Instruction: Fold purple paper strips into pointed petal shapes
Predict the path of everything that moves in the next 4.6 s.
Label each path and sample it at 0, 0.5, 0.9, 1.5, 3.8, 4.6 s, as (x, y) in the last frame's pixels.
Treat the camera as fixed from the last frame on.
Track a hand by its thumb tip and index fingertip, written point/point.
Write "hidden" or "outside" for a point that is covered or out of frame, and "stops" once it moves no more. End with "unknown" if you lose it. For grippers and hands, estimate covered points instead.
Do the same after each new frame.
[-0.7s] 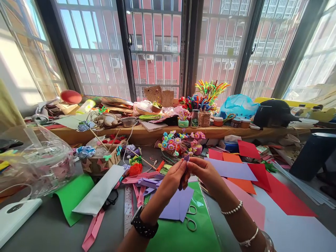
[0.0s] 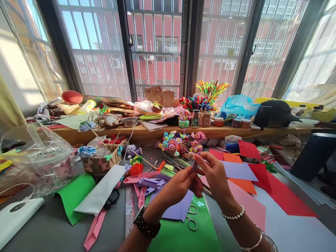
pointed folded purple paper strip: (194, 170) (195, 171) (186, 165) hidden hidden hidden
rectangular purple paper strip: hidden hidden hidden hidden (189, 180) (178, 166)
left hand: (201, 172)/(199, 179) (200, 169)/(201, 182) (182, 165)/(182, 175) (150, 147)/(153, 151) (184, 186)/(193, 187) (179, 154)/(183, 151)
right hand: (196, 156)/(196, 161) (194, 157)/(194, 163) (192, 163)/(194, 168) (192, 164)/(190, 163) (195, 183)/(190, 185) (185, 172)/(186, 177)

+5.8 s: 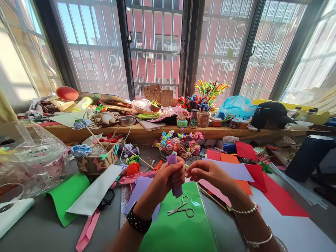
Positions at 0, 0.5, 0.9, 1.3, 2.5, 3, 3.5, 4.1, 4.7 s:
rectangular purple paper strip: (175, 175) (187, 191) (192, 183) (192, 178) (185, 167) (186, 169) (191, 177) (191, 178) (191, 183)
left hand: (185, 164)/(180, 171) (199, 175)/(198, 188) (201, 170)/(209, 180) (200, 172)/(204, 172) (186, 162)/(186, 159) (187, 165)/(188, 161) (193, 171)/(194, 169) (191, 168)/(191, 170) (191, 174)/(189, 174)
right hand: (188, 172)/(185, 176) (189, 167)/(186, 172) (197, 159)/(192, 166) (198, 159)/(197, 166) (186, 171)/(188, 180) (192, 162)/(190, 166) (193, 160)/(192, 162) (193, 160)/(191, 163) (191, 164)/(191, 167)

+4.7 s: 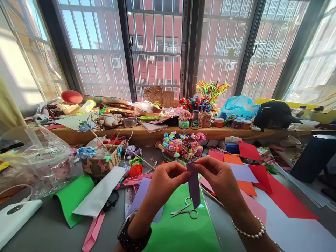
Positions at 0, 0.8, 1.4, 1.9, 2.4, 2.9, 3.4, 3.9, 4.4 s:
rectangular purple paper strip: (194, 184) (199, 190) (170, 158) (192, 173) (190, 166) (188, 174) (189, 171) stops
left hand: (194, 174)/(192, 175) (186, 172)/(189, 174) (160, 152)/(161, 151) (189, 170)/(191, 170) (177, 162)/(179, 162) (178, 174)/(184, 174) (182, 173)/(186, 172) stops
right hand: (194, 165)/(194, 168) (192, 175)/(191, 179) (209, 160)/(209, 164) (194, 171)/(190, 172) (204, 159)/(201, 159) (197, 174)/(192, 177) (201, 170)/(195, 174) (194, 171)/(191, 174) (198, 170)/(193, 172)

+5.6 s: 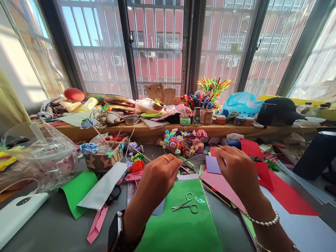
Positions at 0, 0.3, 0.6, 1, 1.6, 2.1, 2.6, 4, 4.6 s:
rectangular purple paper strip: (185, 162) (190, 165) (176, 158) (187, 150) (197, 158) (196, 166) (193, 167) (190, 182) (188, 185)
left hand: (178, 165)/(181, 165) (183, 168)/(186, 168) (171, 158)/(174, 154) (173, 158)/(175, 158) (191, 166)/(189, 153) (200, 172)/(196, 155) (191, 163)/(193, 154) (186, 160)/(188, 161) (192, 163)/(194, 163)
right hand: (216, 152)/(212, 154) (198, 164)/(193, 166) (205, 161)/(198, 162) (219, 150)/(214, 150) (202, 158)/(204, 165) (196, 164)/(197, 168) (200, 161)/(199, 165) (197, 168)/(189, 165) (194, 166)/(196, 172)

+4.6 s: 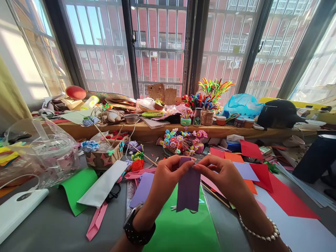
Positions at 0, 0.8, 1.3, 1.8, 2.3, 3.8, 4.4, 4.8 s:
rectangular purple paper strip: (188, 184) (191, 188) (188, 196) (187, 177) (187, 177) (189, 174) (183, 147) (182, 142)
left hand: (193, 162)/(195, 163) (199, 177)/(187, 160) (197, 176)/(185, 160) (191, 166)/(181, 152) (185, 158)/(172, 149) (191, 173)/(183, 146) (195, 161)/(195, 160) (186, 155)/(185, 156)
right hand: (195, 165)/(196, 171) (195, 169)/(198, 176) (194, 161)/(200, 175) (195, 163)/(192, 166) (198, 163)/(196, 167) (196, 165)/(196, 169) (198, 155)/(199, 158) (201, 157)/(196, 160)

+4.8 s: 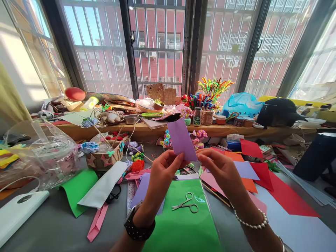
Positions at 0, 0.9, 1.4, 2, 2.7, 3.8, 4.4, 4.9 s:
rectangular purple paper strip: (182, 141) (197, 147) (195, 146) (190, 145) (193, 142) (199, 141) (195, 141) (191, 145)
left hand: (185, 155)/(185, 156) (197, 165)/(186, 152) (200, 170)/(186, 150) (197, 164)/(185, 150) (197, 163)/(185, 152) (203, 170)/(188, 155) (200, 165)/(183, 155) (198, 166)/(181, 162)
right hand: (201, 156)/(196, 159) (200, 166)/(199, 167) (199, 161)/(201, 165) (197, 159)/(201, 151) (201, 157)/(198, 168) (204, 154)/(201, 164) (200, 156)/(199, 166) (199, 157)/(197, 168)

